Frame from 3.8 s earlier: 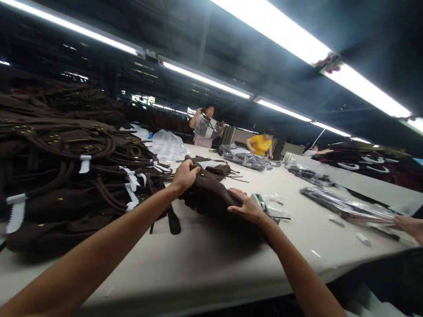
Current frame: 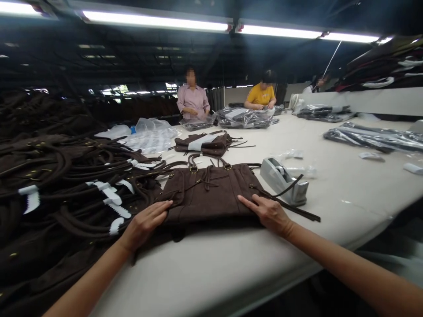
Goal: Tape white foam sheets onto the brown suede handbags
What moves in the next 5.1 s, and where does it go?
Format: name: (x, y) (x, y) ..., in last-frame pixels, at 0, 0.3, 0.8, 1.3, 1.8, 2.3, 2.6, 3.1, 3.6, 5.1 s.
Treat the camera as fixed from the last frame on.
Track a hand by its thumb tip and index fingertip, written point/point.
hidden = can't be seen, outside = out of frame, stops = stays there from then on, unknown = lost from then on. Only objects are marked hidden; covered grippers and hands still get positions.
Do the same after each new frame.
brown suede handbag: (210, 195) (211, 196) (207, 199) (208, 196) (195, 139) (201, 222) (203, 220) (209, 218) (214, 223) (204, 234)
left hand: (160, 217)/(169, 216) (163, 215)/(175, 211) (153, 233)/(172, 208) (159, 195)/(173, 187) (117, 123)/(133, 113) (138, 262)/(161, 239) (151, 253)/(171, 241) (158, 259)/(180, 241) (155, 306)/(168, 256) (210, 222)/(209, 214)
right hand: (256, 206)/(239, 197) (257, 212)/(240, 203) (250, 233)/(242, 206) (252, 218)/(241, 193) (256, 134)/(248, 119) (260, 243)/(239, 226) (248, 255)/(224, 228) (227, 236)/(219, 221) (243, 235)/(229, 234) (276, 248)/(263, 233)

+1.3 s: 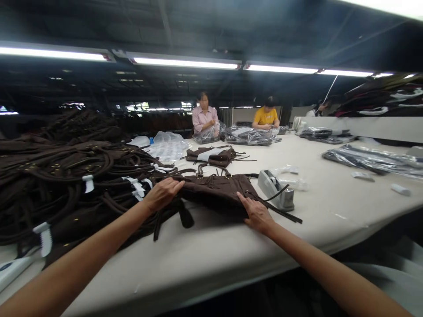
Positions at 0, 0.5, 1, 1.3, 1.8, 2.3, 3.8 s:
brown suede handbag: (213, 194) (208, 149) (206, 211) (208, 211) (213, 210) (215, 214) (207, 221)
left hand: (178, 188)/(187, 184) (164, 137)/(171, 132) (160, 234)/(177, 219) (168, 231)/(183, 225) (173, 235)/(189, 225) (169, 268)/(180, 234) (213, 214)/(212, 210)
right hand: (247, 216)/(239, 194) (249, 148)/(244, 138) (251, 233)/(235, 218) (240, 241)/(223, 216) (225, 225)/(220, 213) (237, 225)/(227, 224) (263, 237)/(253, 224)

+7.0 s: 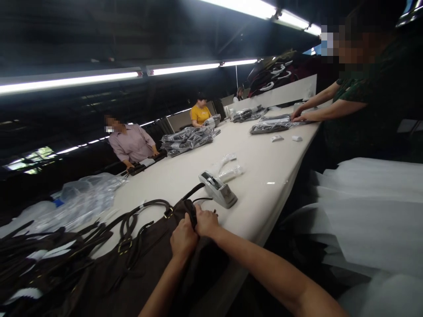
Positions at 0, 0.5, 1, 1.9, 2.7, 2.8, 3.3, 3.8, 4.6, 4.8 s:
brown suede handbag: (142, 269) (141, 268) (144, 277) (150, 267) (152, 263) (149, 268) (131, 287) (157, 269) (155, 272) (153, 275)
left hand: (190, 228)/(187, 214) (196, 228)/(197, 219) (196, 224)/(191, 213) (189, 229)/(185, 217) (188, 227)/(189, 215) (188, 228)/(189, 214) (184, 228)/(187, 216) (174, 243)/(179, 233) (166, 296)/(187, 264) (181, 287)/(203, 262)
right hand: (195, 223)/(195, 210) (179, 215)/(184, 217) (190, 213)/(190, 219) (212, 224)/(206, 227) unknown

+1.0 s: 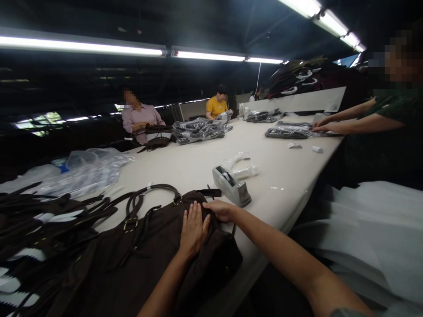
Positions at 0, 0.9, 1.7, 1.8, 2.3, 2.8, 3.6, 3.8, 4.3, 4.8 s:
brown suede handbag: (152, 260) (161, 250) (161, 247) (157, 251) (145, 269) (172, 255) (170, 259) (166, 261) (164, 258) (158, 267)
left hand: (208, 217)/(202, 204) (199, 220)/(195, 207) (198, 218)/(200, 205) (198, 218)/(200, 205) (197, 218)/(200, 207) (191, 232)/(193, 222) (179, 284)/(204, 256) (190, 277)/(213, 256) (199, 277)/(216, 256) (212, 287)/(220, 264)
right hand: (203, 204)/(202, 210) (227, 220)/(220, 221) unknown

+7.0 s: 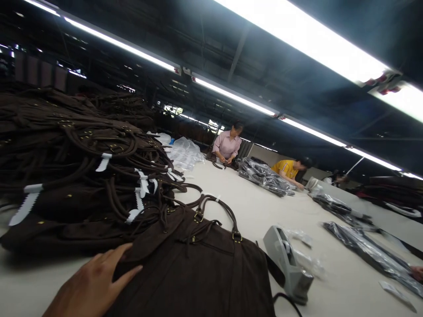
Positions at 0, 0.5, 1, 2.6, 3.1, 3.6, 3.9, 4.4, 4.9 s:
brown suede handbag: (195, 273) (200, 275) (186, 276) (188, 252) (192, 255) (196, 265) (188, 275) (192, 267) (198, 275)
left hand: (134, 260)/(132, 249) (156, 253)/(156, 246) (135, 264)/(138, 253) unknown

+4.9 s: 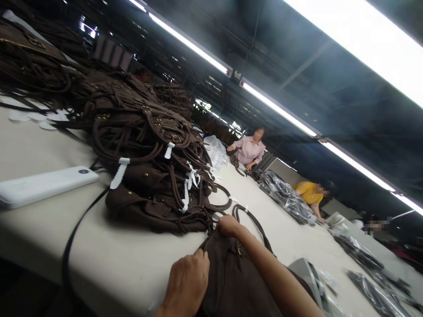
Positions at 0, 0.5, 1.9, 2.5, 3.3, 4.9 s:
brown suede handbag: (241, 284) (240, 272) (239, 277) (238, 279) (239, 305) (246, 304)
left hand: (203, 254)/(204, 267) (196, 253)/(198, 261) (188, 256)/(190, 254) (192, 261)/(193, 251) (194, 263)/(200, 254) unknown
right hand: (223, 229)/(218, 233) (227, 231)/(222, 231) (215, 219)/(212, 216) (233, 215)/(226, 214) (226, 219)/(228, 213) outside

